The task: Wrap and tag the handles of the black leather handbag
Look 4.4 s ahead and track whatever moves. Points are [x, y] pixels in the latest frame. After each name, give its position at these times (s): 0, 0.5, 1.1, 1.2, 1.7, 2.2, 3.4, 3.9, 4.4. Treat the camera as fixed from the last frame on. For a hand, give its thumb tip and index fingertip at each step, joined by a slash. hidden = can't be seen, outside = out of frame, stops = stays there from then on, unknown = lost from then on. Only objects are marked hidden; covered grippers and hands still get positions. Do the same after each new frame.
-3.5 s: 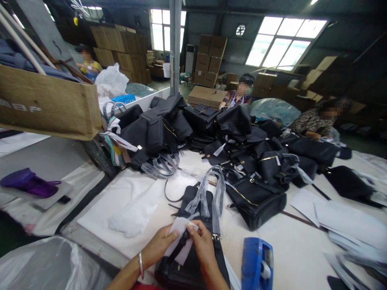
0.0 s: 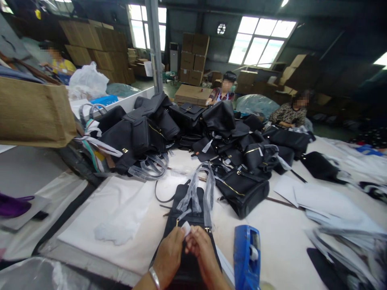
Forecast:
white wrapping paper sheet: [185, 232] [187, 245] [183, 247] stops
left hand: [182, 241]/[189, 236] [194, 242]/[193, 243] [191, 240]/[190, 240] [190, 240]/[189, 240] [192, 239]/[189, 238] [194, 240]/[193, 242] [191, 239]/[190, 239] [194, 241]/[192, 244] [193, 241]/[191, 245]
right hand: [194, 229]/[190, 236] [197, 243]/[197, 246] [266, 288]/outside outside outside outside outside outside [209, 263]/[205, 265]

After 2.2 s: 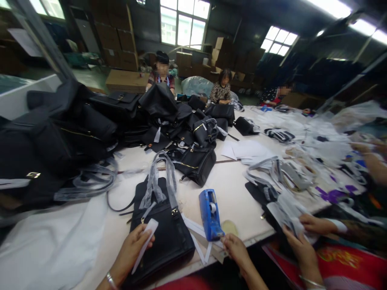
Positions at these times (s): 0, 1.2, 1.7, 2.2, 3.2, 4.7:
white wrapping paper sheet: [146, 241] [147, 242] [148, 242] [145, 243] [127, 243] [125, 242]
left hand: [154, 229]/[156, 230] [153, 229]/[155, 229] [154, 229]/[156, 233] [153, 230]/[154, 234] [133, 224]/[139, 222] [120, 240]/[133, 238]
right hand: [222, 238]/[227, 246] [219, 240]/[223, 246] [222, 244]/[225, 250] [169, 239]/[167, 243] [150, 220]/[152, 215] [131, 246]/[135, 237]

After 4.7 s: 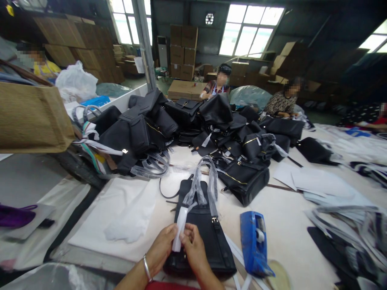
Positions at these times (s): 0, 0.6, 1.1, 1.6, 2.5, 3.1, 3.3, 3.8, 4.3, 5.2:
left hand: [180, 225]/[187, 228] [188, 228]/[189, 230] [192, 229]/[188, 235] [196, 230]/[190, 235] [192, 231]/[188, 238] [193, 228]/[191, 237] [194, 231]/[192, 235] [190, 235]/[191, 231] [185, 223]/[187, 232] [186, 226]/[182, 234]
right hand: [182, 234]/[184, 228] [182, 251]/[187, 225] [282, 256]/[276, 251] [274, 259]/[271, 266] [272, 278]/[273, 289] unknown

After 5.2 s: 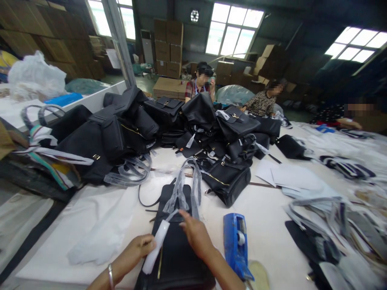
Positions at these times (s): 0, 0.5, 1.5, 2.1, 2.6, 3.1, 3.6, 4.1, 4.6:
black leather handbag with plastic-wrapped handles: [175, 243] [180, 241] [179, 225] [179, 230] [182, 236] [182, 239] stops
white wrapping paper sheet: hidden hidden hidden [209, 239] [211, 242] [217, 244] [208, 240] [209, 241] [211, 243]
left hand: [159, 243]/[155, 252] [157, 239]/[151, 250] [197, 235]/[194, 225] [202, 237]/[197, 230] [205, 233]/[200, 233] [205, 239]/[206, 225] [204, 237]/[199, 219] [208, 235]/[210, 229] [211, 234]/[216, 231]
right hand: [186, 226]/[181, 216] [204, 230]/[202, 231] [214, 196]/[211, 196] [221, 237]/[213, 236] [214, 228]/[218, 220] [213, 241]/[208, 228] [214, 236]/[205, 225] [212, 236]/[205, 226] [214, 240]/[208, 230]

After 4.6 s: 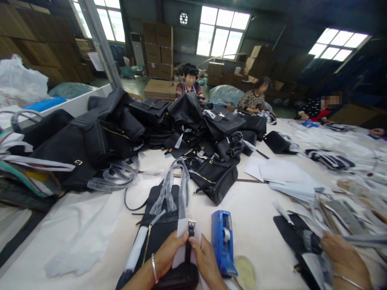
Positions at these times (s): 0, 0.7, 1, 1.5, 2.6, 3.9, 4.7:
white wrapping paper sheet: [186, 241] [189, 240] [190, 241] [194, 241] [206, 247] [191, 245] [191, 248]
left hand: [189, 232]/[196, 229] [192, 229]/[197, 230] [194, 229]/[200, 232] [201, 233]/[206, 240] [200, 247]/[208, 243] [196, 237]/[196, 243] [196, 237]/[196, 244]
right hand: [193, 238]/[189, 228] [199, 240]/[198, 244] [200, 233]/[197, 233] [199, 231]/[207, 232] [210, 233]/[211, 241] [236, 254]/[237, 264] [234, 276]/outside

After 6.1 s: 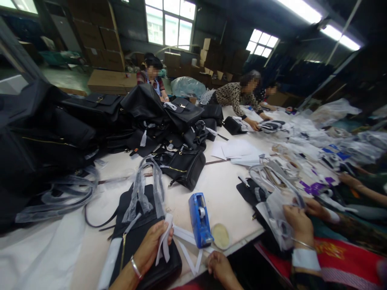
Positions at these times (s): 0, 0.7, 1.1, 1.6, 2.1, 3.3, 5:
white wrapping paper sheet: [165, 237] [170, 232] [166, 237] [174, 234] [171, 233] [164, 235] [170, 236]
left hand: [171, 222]/[174, 227] [174, 224]/[178, 227] [168, 222]/[174, 225] [177, 226]/[181, 229] [170, 233]/[177, 234] [170, 259]/[172, 236] [171, 248]/[166, 244]
right hand: [208, 254]/[212, 259] [180, 223]/[179, 215] [175, 220]/[178, 221] [178, 216]/[181, 223] [177, 237]/[175, 229] [174, 246]/[173, 248] [169, 244]/[173, 237]

